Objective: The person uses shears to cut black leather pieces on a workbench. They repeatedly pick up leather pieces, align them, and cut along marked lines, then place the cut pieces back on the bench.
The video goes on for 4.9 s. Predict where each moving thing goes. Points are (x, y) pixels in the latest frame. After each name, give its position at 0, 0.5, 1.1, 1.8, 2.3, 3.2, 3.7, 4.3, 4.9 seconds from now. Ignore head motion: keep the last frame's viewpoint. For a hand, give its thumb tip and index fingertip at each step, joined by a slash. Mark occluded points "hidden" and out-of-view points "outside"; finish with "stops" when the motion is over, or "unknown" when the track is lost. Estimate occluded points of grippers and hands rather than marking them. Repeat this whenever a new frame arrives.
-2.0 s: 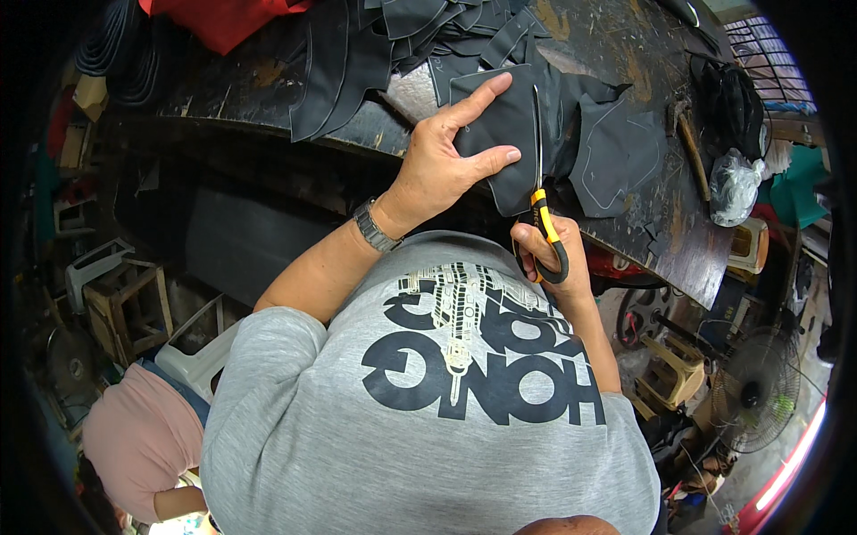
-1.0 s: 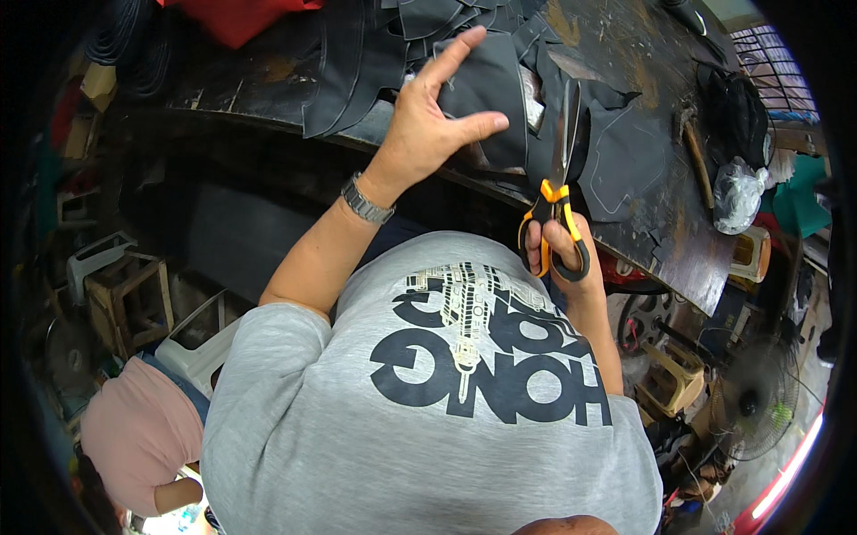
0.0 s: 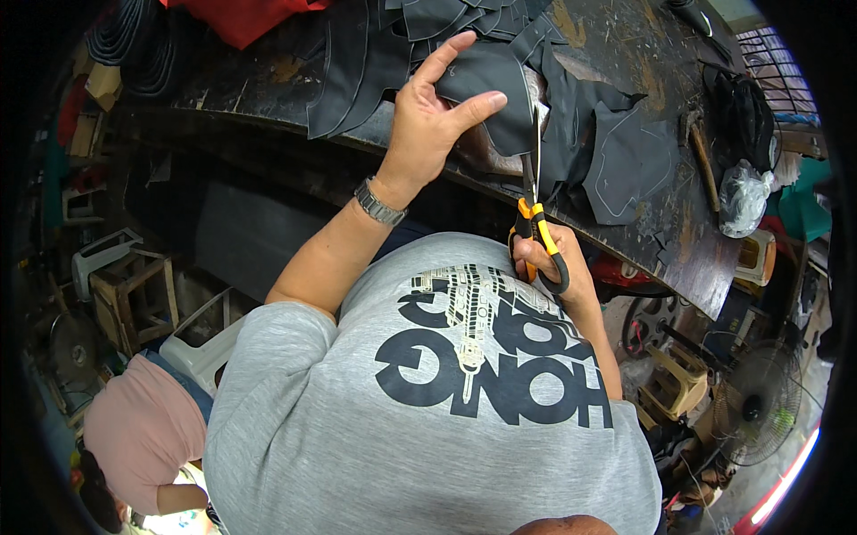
yellow and black shears: (533, 209) (537, 205) (536, 205) (535, 206) (547, 197) (555, 193) stops
small black leather piece: (486, 86) (488, 92) (491, 102) (488, 97) (503, 105) (514, 125) (523, 147) (522, 150) (523, 159)
left hand: (501, 107)/(478, 41) (523, 135)/(527, 78) (526, 149)/(526, 87) (523, 143)/(521, 76) (532, 161)/(527, 79) (532, 169)/(521, 91) (534, 193)/(530, 115) (531, 196)/(530, 119) (529, 206)/(534, 130)
right hand: (511, 241)/(517, 249) (518, 242)/(514, 246) (512, 237)/(518, 243) (511, 236)/(522, 251) (524, 225)/(528, 245) (530, 221)/(537, 243) (550, 209)/(532, 232) (541, 214)/(537, 237) (541, 217)/(524, 230)

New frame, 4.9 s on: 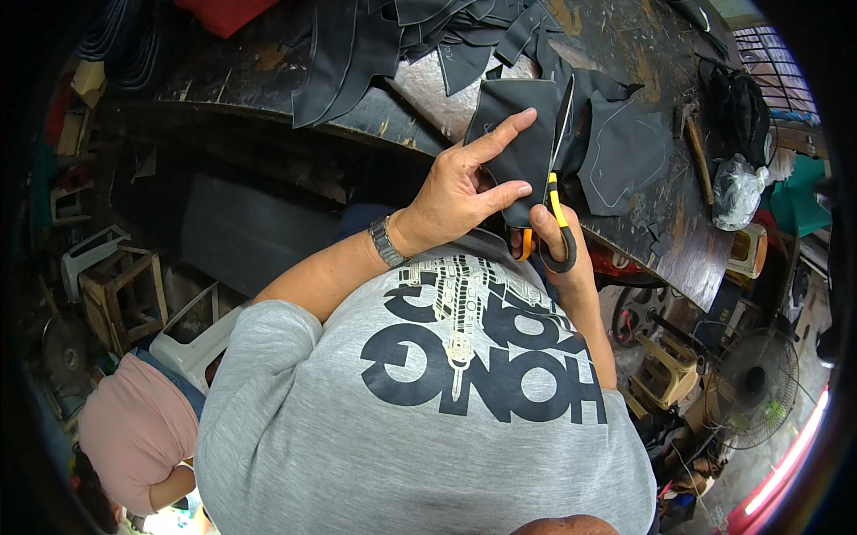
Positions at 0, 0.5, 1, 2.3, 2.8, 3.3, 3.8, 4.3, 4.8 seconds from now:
yellow and black shears: (552, 179) (553, 180) (551, 182) (583, 207) (560, 221) (561, 217) (569, 228) (549, 220) (562, 217)
small black leather piece: (516, 147) (516, 146) (516, 144) outside stops
large black leather piece with marked outline: (623, 148) (623, 148) (623, 148) (638, 151) (614, 123) (616, 142) (579, 125) (537, 129) (539, 128)
right hand: (535, 208)/(516, 220) (534, 209)/(524, 223) (525, 208)/(531, 235) (564, 221)/(552, 245) (543, 248)/(532, 252) (543, 248)/(529, 247) (566, 258)/(537, 263) (546, 254)/(527, 264) (549, 252)/(529, 249)

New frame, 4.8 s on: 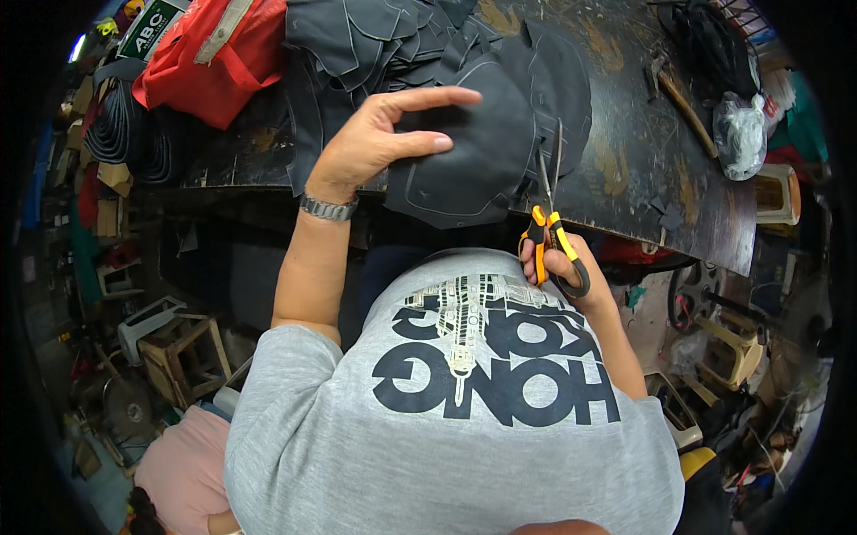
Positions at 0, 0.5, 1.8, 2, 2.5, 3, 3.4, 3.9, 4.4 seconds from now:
yellow and black shears: (548, 218) (520, 225) (548, 218) (551, 221) (631, 212) (576, 225) (580, 225) (577, 227) (572, 226)
large black leather piece with marked outline: (469, 144) (441, 154) (480, 164) (483, 144) (625, 98) (524, 141) (526, 148) (515, 156) (514, 158)
left hand: (449, 150)/(470, 106) (427, 148)/(437, 104) (503, 140)/(510, 86) (498, 127)/(499, 55) (619, 105)/(637, 15) (530, 131)/(531, 57) (531, 132)/(530, 58) (532, 148)/(537, 71) (529, 153)/(533, 68)
right hand: (537, 255)/(527, 257) (516, 264)/(519, 266) (551, 261)/(529, 260) (547, 269)/(532, 262) (615, 259)/(583, 222) (565, 266)/(555, 261) (568, 261)/(547, 258) (562, 263)/(550, 262) (563, 262)/(549, 265)

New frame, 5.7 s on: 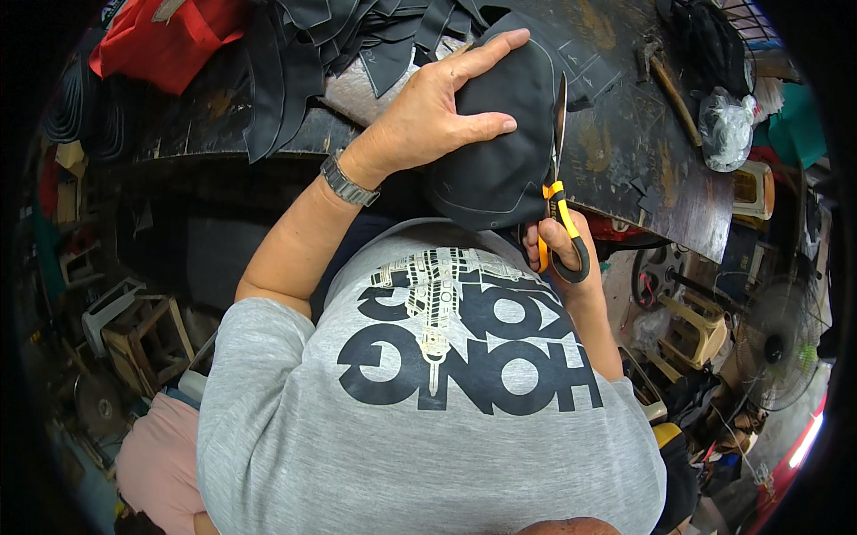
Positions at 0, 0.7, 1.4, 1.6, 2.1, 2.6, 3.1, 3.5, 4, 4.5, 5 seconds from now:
yellow and black shears: (554, 190) (547, 201) (545, 185) (544, 182) (541, 183) (545, 181) (577, 199) (569, 199) (541, 153) (547, 144) (530, 149)
large black leather piece with marked outline: (495, 130) (491, 138) (480, 146) (469, 149) (457, 153) (431, 163) (484, 113) (497, 112) (455, 54) (455, 57) (444, 54)
left hand: (513, 129)/(525, 44) (507, 137)/(519, 52) (493, 146)/(516, 66) (484, 164)/(517, 91) (471, 162)/(515, 94) (451, 176)/(512, 119) (373, 24)/(482, 8) (511, 101)/(528, 37) (498, 64)/(517, 58) (506, 87)/(521, 78) (504, 59)/(525, 58)
right hand: (536, 220)/(532, 234) (522, 230)/(529, 250) (527, 220)/(530, 235) (538, 218)/(533, 236) (542, 219)/(536, 239) (558, 223)/(539, 231) (575, 212)/(557, 224) (540, 175)/(532, 191) (517, 185)/(515, 200) (530, 179)/(521, 186) (503, 186)/(514, 198)

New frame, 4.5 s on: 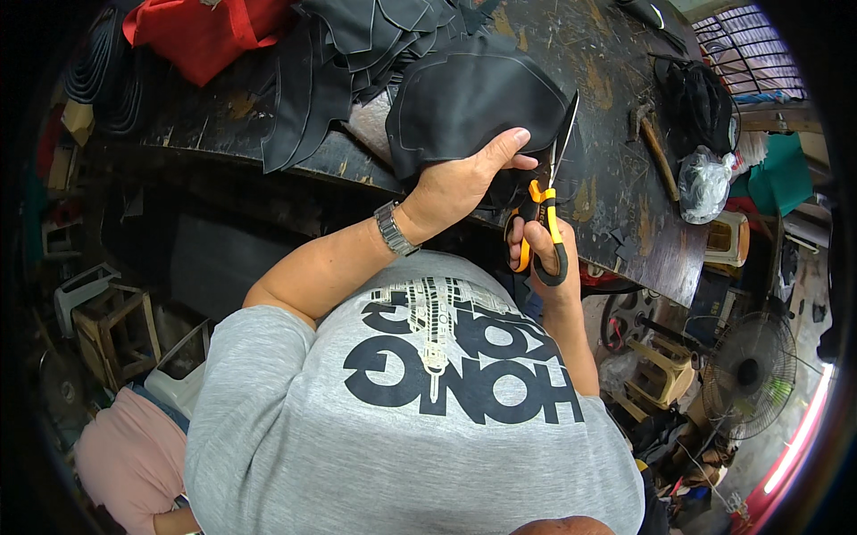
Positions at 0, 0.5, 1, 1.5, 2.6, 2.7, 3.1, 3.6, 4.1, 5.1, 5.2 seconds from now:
yellow and black shears: (542, 194) (526, 198) (521, 198) (525, 205) (526, 197) (525, 200) (528, 211) (529, 211) (530, 218) stops
large black leather piece with marked outline: (475, 107) (467, 103) (454, 109) (453, 109) (464, 98) (463, 96) (462, 93) (469, 102) (475, 110) (487, 124) (488, 126)
left hand: (517, 141)/(529, 134) (518, 116)/(536, 116) (516, 115)/(531, 116) (511, 106)/(525, 106) (501, 139)/(511, 124) (498, 140)/(509, 122) (506, 134)/(496, 115) (513, 151)/(498, 115) (510, 160)/(501, 121) (499, 154)/(499, 122) (501, 157)/(501, 123)
right hand: (525, 224)/(514, 229) (499, 228)/(506, 240) (499, 230)/(499, 235) (502, 241)/(508, 252) (514, 235)/(501, 236) (509, 236)/(503, 240) (510, 246)/(515, 254) (523, 246)/(511, 258) (511, 252)/(516, 262) (516, 250)/(517, 263) (522, 243)/(516, 259)

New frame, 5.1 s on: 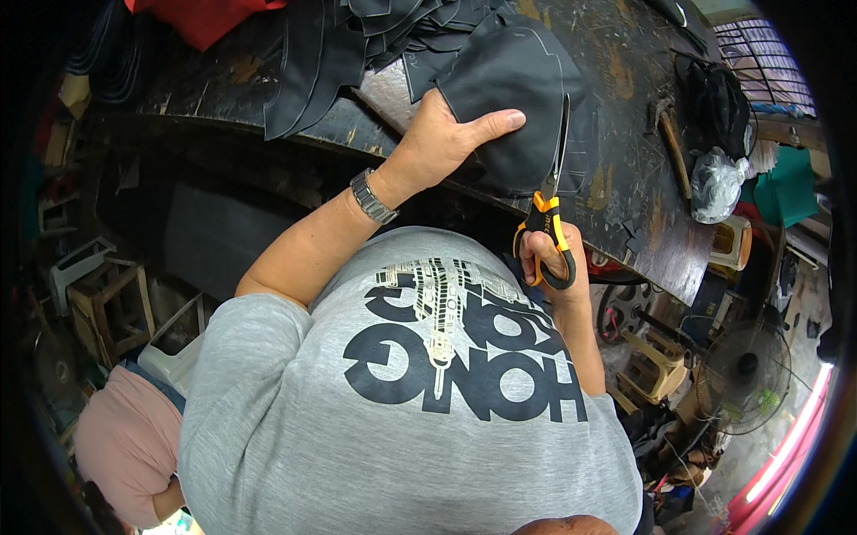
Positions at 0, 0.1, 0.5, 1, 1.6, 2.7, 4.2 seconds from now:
yellow and black shears: (548, 202) (551, 199) (556, 196) (564, 191) (552, 195) (549, 198) (553, 222)
large black leather piece with marked outline: (509, 100) (510, 103) (509, 111) (516, 132) (505, 128) (507, 145) (471, 121)
left hand: (521, 133)/(522, 100) (523, 136)/(524, 101) (522, 147)/(524, 108) (523, 166)/(530, 118) (514, 155)/(514, 106) (498, 144)/(513, 84) (461, 87)/(499, 43)
right hand: (530, 235)/(528, 248) (537, 228)/(527, 243) (533, 223)/(529, 237) (545, 218)/(531, 231) (524, 220)/(529, 237) (519, 221)/(526, 241) (533, 250)/(537, 263)

